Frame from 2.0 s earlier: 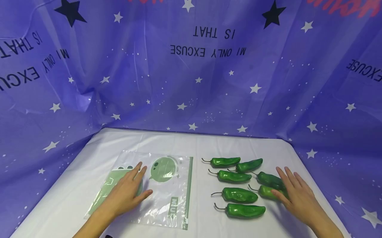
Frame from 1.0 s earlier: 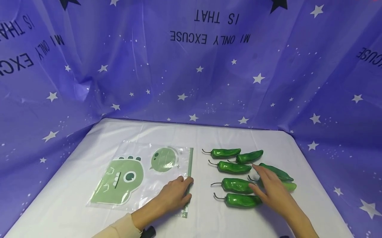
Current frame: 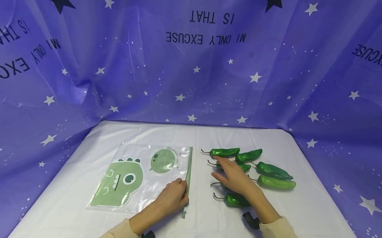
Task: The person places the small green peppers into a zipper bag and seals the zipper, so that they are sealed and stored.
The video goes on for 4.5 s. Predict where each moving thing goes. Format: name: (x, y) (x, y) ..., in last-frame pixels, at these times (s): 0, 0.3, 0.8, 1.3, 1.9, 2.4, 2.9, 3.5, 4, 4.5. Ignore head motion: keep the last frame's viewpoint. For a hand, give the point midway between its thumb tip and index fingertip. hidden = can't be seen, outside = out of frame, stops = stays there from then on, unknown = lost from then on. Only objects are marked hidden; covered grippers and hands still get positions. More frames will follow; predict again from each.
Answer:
left hand: (184, 196) (184, 196) (184, 195) (184, 194) (179, 185) (176, 180) (169, 186) (171, 175) (173, 170) (172, 173)
right hand: (213, 166) (202, 164) (189, 167) (187, 167) (186, 172) stops

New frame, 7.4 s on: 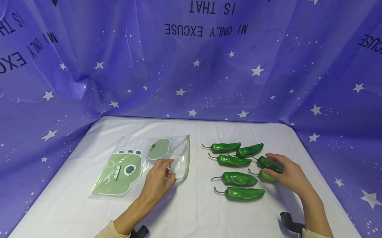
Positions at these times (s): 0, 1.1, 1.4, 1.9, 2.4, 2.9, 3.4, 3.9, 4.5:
light green pepper: (270, 176) (270, 176) (279, 177) (279, 177) (278, 177) (278, 178) (281, 176) (278, 164) (252, 149)
right hand: (265, 164) (294, 174) (293, 176) (294, 178) (294, 179) (295, 183) (299, 180) (297, 168) (268, 153)

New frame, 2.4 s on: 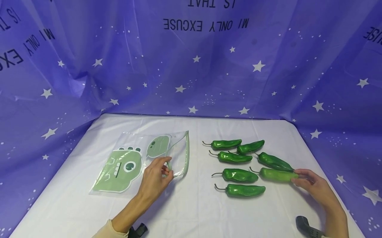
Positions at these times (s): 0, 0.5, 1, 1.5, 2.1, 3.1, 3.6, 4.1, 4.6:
light green pepper: (279, 175) (279, 176) (282, 174) (279, 162) (252, 147) (208, 144) (201, 144) (195, 145) (189, 144)
right hand: (295, 177) (296, 180) (300, 177) (298, 166) (269, 150) (222, 142) (214, 142) (208, 142) (199, 142)

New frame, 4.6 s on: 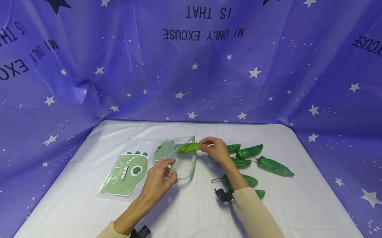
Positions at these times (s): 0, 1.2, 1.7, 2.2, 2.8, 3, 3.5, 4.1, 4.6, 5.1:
light green pepper: (189, 148) (184, 150) (181, 153) stops
dark green pepper: (275, 167) (275, 167) (275, 167) (275, 167) (275, 167) (275, 167) (273, 165) (273, 165) (274, 161) (273, 154)
right hand: (199, 146) (188, 148) (196, 149) (224, 147) (287, 158) (296, 163) (290, 172) (292, 173) (293, 170) (293, 163)

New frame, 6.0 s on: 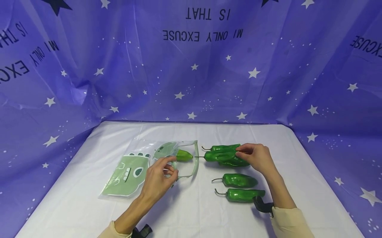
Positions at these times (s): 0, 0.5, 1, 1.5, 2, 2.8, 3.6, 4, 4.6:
clear zipper bag with green dinosaur print: (151, 167) (151, 170) (154, 171) stops
dark green pepper: (220, 155) (212, 156) (205, 154) (211, 151) (201, 149) (191, 151) (186, 153) (185, 155) (183, 155)
left hand: (175, 166) (177, 167) (180, 168) (181, 168) (183, 169) (186, 171) (189, 173) (186, 173) (184, 173)
right hand: (236, 153) (226, 152) (219, 150) (224, 147) (214, 146) (199, 148) (192, 152) (192, 153) (210, 152)

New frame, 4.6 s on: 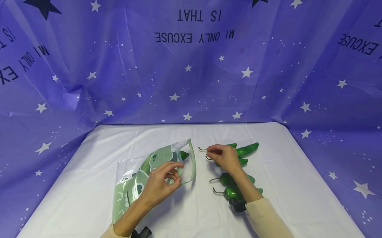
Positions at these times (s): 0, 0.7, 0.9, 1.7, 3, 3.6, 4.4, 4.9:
glossy green pepper: (247, 150) (247, 150) (247, 150) (244, 150) (251, 151) (223, 143) (197, 151) (195, 150)
left hand: (180, 174) (178, 175) (178, 175) (179, 176) (178, 176) (179, 175) (183, 179) (188, 179)
right hand: (207, 153) (261, 143) (262, 145) (257, 146) (267, 154) (241, 143) (215, 150) (207, 150)

